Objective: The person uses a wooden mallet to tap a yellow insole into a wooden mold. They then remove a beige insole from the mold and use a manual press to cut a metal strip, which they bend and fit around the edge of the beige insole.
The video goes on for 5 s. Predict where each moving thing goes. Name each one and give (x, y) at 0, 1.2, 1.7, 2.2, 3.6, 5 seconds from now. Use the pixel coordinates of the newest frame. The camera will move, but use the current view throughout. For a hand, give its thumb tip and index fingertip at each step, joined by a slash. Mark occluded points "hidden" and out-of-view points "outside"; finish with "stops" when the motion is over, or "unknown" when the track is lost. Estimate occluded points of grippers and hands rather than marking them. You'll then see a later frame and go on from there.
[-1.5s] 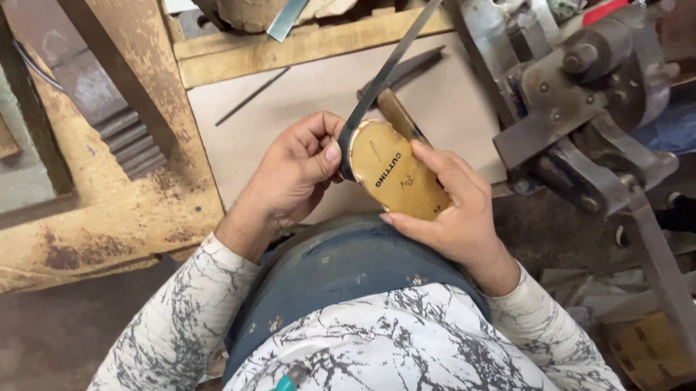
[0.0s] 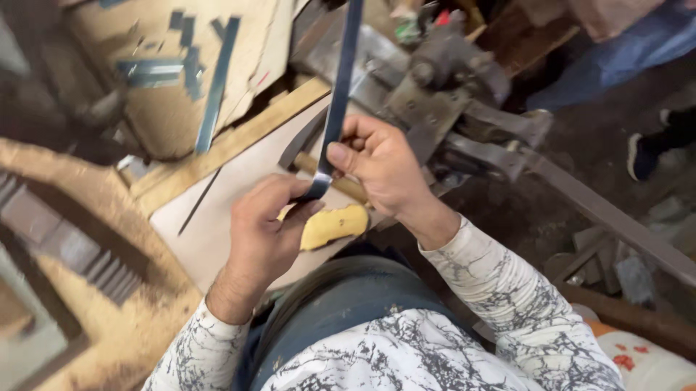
yellow insole-shaped template marked CUTTING: (326, 226) (326, 226) (326, 226) (326, 226) (326, 226) (304, 231)
long blue steel strip with a curved end: (341, 87) (374, 58) (378, 59) (375, 55) outside (257, 158)
long steel lever handle of the manual press: (620, 223) (586, 235) (591, 238) (586, 230) (588, 206) (581, 194)
left hand: (319, 204)/(311, 191) (354, 83)/(353, 80) (350, 90)/(358, 81) (339, 86)/(353, 78) (317, 99)/(352, 82) (248, 284)/(247, 279)
right hand: (331, 148)/(326, 139) (571, 244)/(592, 248) (575, 251)/(594, 249) (576, 250)/(603, 244) (579, 223)/(601, 225) (313, 249)/(294, 208)

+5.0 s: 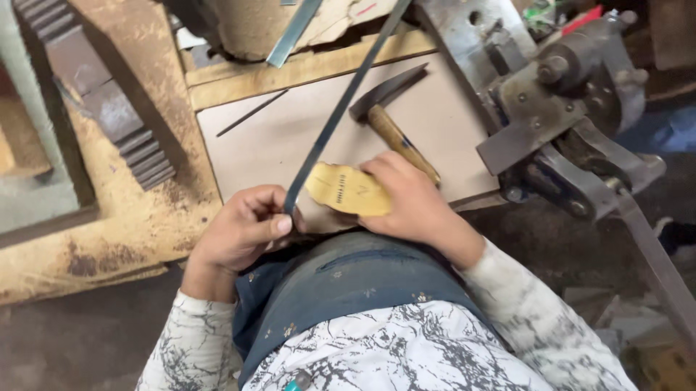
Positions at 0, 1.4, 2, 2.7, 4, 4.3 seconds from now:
yellow insole-shaped template marked CUTTING: (359, 193) (356, 211) (363, 190) stops
long blue steel strip with a curved end: (346, 100) (335, 123) (379, 87) hidden (514, 28) (513, 27)
long steel lever handle of the manual press: (661, 266) (661, 266) (661, 266) (661, 266) (623, 310) (629, 310)
left hand: (289, 224)/(289, 218) (294, 210)/(299, 197) (380, 185)/(368, 172) (480, 153)/(529, 150) (461, 64)/(490, 36) (462, 65)/(492, 38)
right hand: (360, 215)/(359, 166) (366, 238)/(350, 184) (388, 203)/(398, 187) (590, 252)/(675, 212) (611, 325)/(624, 335) (614, 321)/(632, 331)

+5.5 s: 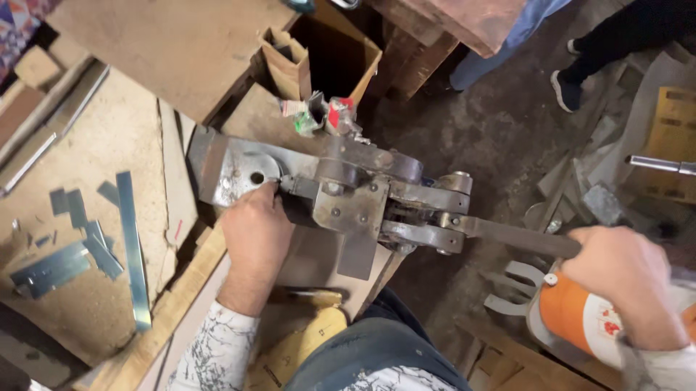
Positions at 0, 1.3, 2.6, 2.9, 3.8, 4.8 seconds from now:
yellow insole-shaped template marked CUTTING: (299, 348) (299, 348) (283, 325) (287, 311) (290, 308) (281, 315)
long blue steel strip with a curved end: (278, 165) (197, 205) (176, 273) (198, 276) (233, 265) (256, 244)
long steel lever handle of the manual press: (549, 244) (552, 228) stops
left hand: (278, 199)/(277, 192) (293, 333)/(276, 317) outside/(176, 366) (176, 387)/(198, 361) (192, 373)/(222, 352) (205, 354)/(226, 337)
right hand: (575, 266)/(571, 246) (371, 343)/(372, 335) (301, 347)/(266, 309) (305, 343)/(267, 298) (309, 333)/(265, 302) (306, 342)/(256, 314)

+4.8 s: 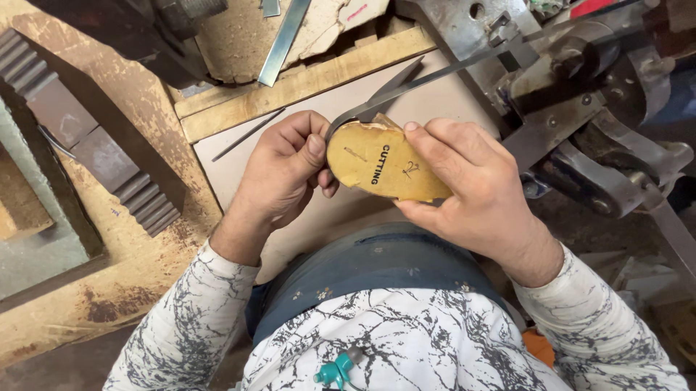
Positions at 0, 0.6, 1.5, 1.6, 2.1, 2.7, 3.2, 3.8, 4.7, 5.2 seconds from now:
yellow insole-shaped template marked CUTTING: (391, 163) (392, 169) (336, 194) (332, 190) (336, 177) (336, 177) (336, 177) (336, 177) (336, 177) (300, 166)
long blue steel strip with a curved end: (446, 72) (444, 74) (453, 48) (438, 41) outside (484, 9) (487, 5) (499, 22) outside (250, 101)
long steel lever handle of the manual press: (676, 239) (676, 239) (676, 239) (676, 239) (658, 294) (628, 271) (613, 277) (617, 286) (661, 259) (649, 228)
left hand: (318, 138)/(330, 144) (315, 146)/(327, 155) (307, 156)/(310, 137) (331, 167)/(326, 134) (413, 51)/(426, 36) (443, 43)/(457, 40) (448, 37)/(468, 27) (434, 51)/(475, 34) (387, 95)/(399, 58) (173, 257)/(179, 239)
right hand: (404, 199)/(410, 130) (398, 198)/(408, 135) (352, 228)/(340, 173) (350, 228)/(336, 169) (591, 252)/(645, 237) (611, 262)/(645, 280) (617, 271)/(628, 272) (618, 265)/(631, 266) (583, 197)/(631, 173) (317, 197)/(302, 142)

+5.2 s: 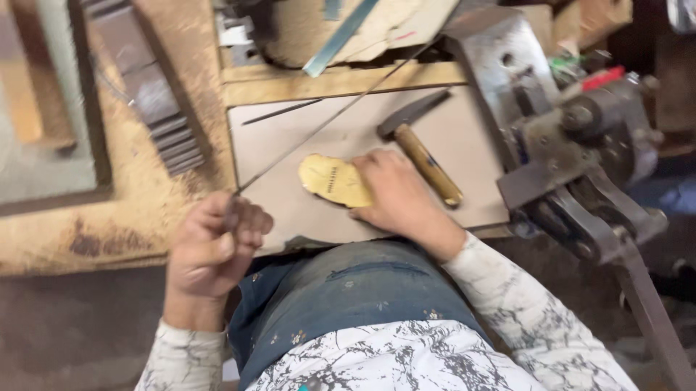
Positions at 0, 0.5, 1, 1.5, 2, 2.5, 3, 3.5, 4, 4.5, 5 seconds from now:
yellow insole-shaped template marked CUTTING: (343, 182) (330, 222) (323, 229) (320, 230) (316, 228) (333, 226) (369, 204) stops
long blue steel strip with a curved end: (337, 114) (332, 137) (335, 144) (343, 142) (346, 138) (340, 140) (451, 46) (540, 57) (523, 66) (533, 76) (552, 73)
long steel lever handle of the manual press: (656, 320) (656, 320) (656, 320) (656, 320) (656, 320) (656, 320) (656, 320) (609, 326) (605, 337) (597, 340) (601, 345)
left hand: (228, 244)/(230, 227) (266, 234)/(273, 230) (266, 235)/(273, 233) (266, 235)/(269, 234) (263, 234)/(274, 222) (261, 243)/(262, 235) (372, 161)/(379, 147) (478, 100)/(485, 95) (490, 87)/(500, 85) (481, 88)/(506, 85) (470, 91)/(512, 87)
right hand: (353, 215)/(354, 160) (341, 245)/(323, 192) (345, 247)/(311, 200) (343, 247)/(309, 201) (344, 241)/(306, 200) (348, 240)/(331, 196) (493, 222)/(523, 199) (594, 332)/(623, 338) (590, 336)/(615, 352) (584, 347)/(605, 355) (586, 348)/(600, 362)

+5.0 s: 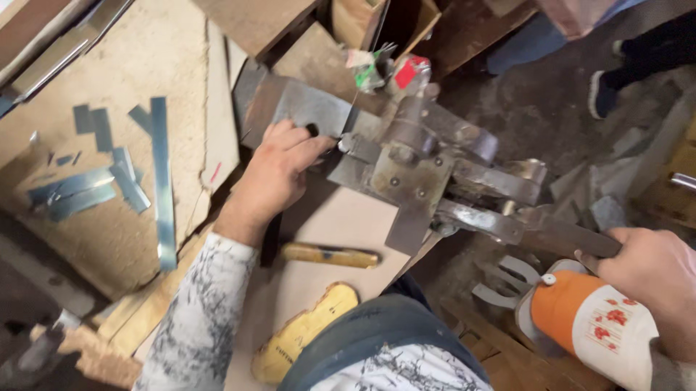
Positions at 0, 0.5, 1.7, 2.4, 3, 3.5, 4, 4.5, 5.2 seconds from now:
yellow insole-shaped template marked CUTTING: (303, 330) (303, 330) (282, 350) (246, 388) outside outside outside (242, 388) (239, 365)
long blue steel strip with a curved end: (357, 96) (345, 119) (189, 346) (182, 340) (197, 340) (207, 333) (211, 344) (205, 305) (200, 311)
long steel lever handle of the manual press: (598, 243) (597, 247) (530, 291) stops
left hand: (303, 164)/(331, 141) (318, 157)/(330, 141) outside outside outside outside outside outside outside
right hand: (584, 262)/(605, 263) (577, 261)/(601, 261) (311, 358)/(265, 334) (279, 388)/(216, 383) (281, 386)/outside (282, 389)/outside outside (279, 385)/(211, 390) (269, 361)/(219, 351)

